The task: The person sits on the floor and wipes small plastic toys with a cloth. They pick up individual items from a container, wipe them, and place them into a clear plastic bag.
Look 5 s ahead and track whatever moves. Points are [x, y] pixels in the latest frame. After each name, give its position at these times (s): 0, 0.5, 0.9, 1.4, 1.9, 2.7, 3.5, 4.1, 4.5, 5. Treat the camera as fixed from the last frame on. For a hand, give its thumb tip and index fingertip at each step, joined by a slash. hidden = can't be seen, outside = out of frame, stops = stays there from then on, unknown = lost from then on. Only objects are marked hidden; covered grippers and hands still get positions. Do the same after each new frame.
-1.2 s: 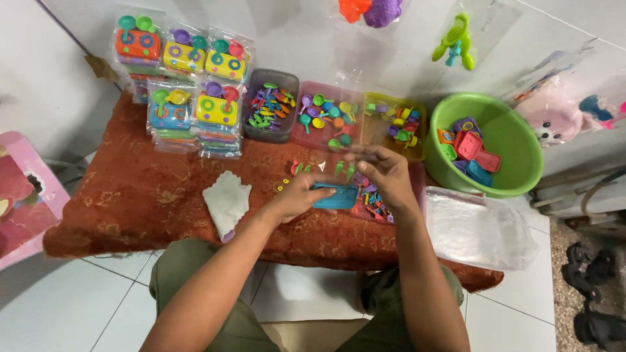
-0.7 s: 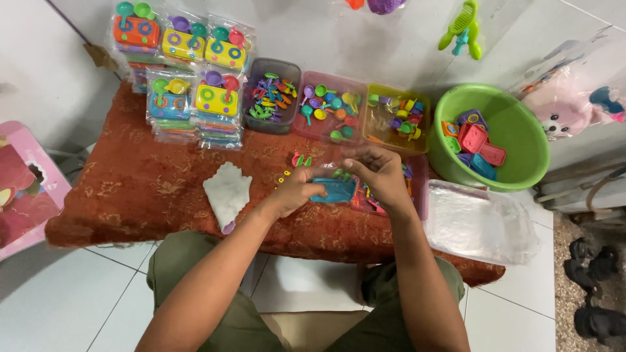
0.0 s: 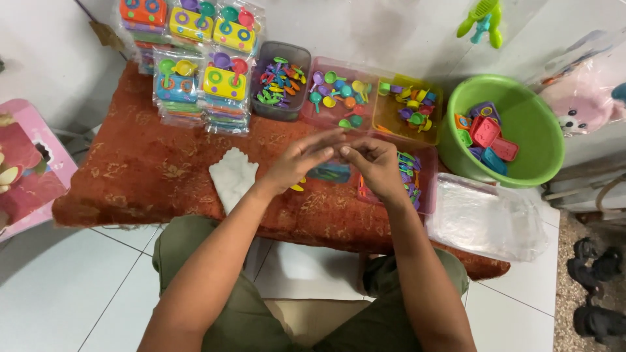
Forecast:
clear plastic bag with blue toy tray: [331, 152] [284, 120] [283, 116] [319, 152] [336, 169] [343, 173] [341, 173] [343, 169] [349, 163] [346, 154]
green toy utensil set: [330, 173] [285, 156] [282, 158] [307, 187] [316, 203] [322, 208] [327, 208] [335, 206] [340, 199] [341, 193]
green toy utensil set: hidden hidden hidden [375, 128] [397, 121] [388, 128] [366, 145] [356, 157] [366, 152] [350, 155]
left hand: [336, 150]/[344, 130] [279, 107]/[293, 99] [275, 107]/[291, 103] [316, 139]/[325, 137] [341, 168]/[344, 164] [347, 175]/[353, 171] [349, 169]/[354, 163] [338, 160]/[346, 156] [336, 196]/[348, 171] [340, 185]/[348, 170]
right hand: [340, 149]/[340, 143] [317, 145]/[317, 140] [325, 147]/[322, 142] [384, 132]/[389, 120] [400, 130]/[408, 120] [394, 131]/[396, 124] [372, 146]/[373, 138] [355, 147]/[358, 141] [370, 139]/[373, 134] [359, 153]/[363, 145]

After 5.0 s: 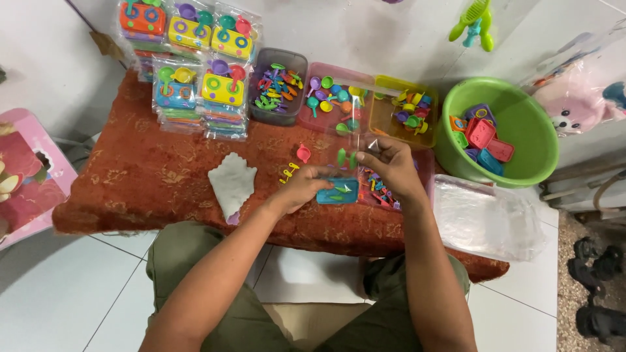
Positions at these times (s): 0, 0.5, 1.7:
green toy utensil set: [337, 196] [340, 187] [335, 181]
green toy utensil set: [346, 157] [341, 168] [336, 173]
left hand: [337, 188]/[345, 173] [341, 180]/[342, 168] [321, 166]/[334, 155]
right hand: [354, 155]/[359, 147] [347, 159]/[353, 148] [336, 160]/[340, 152]

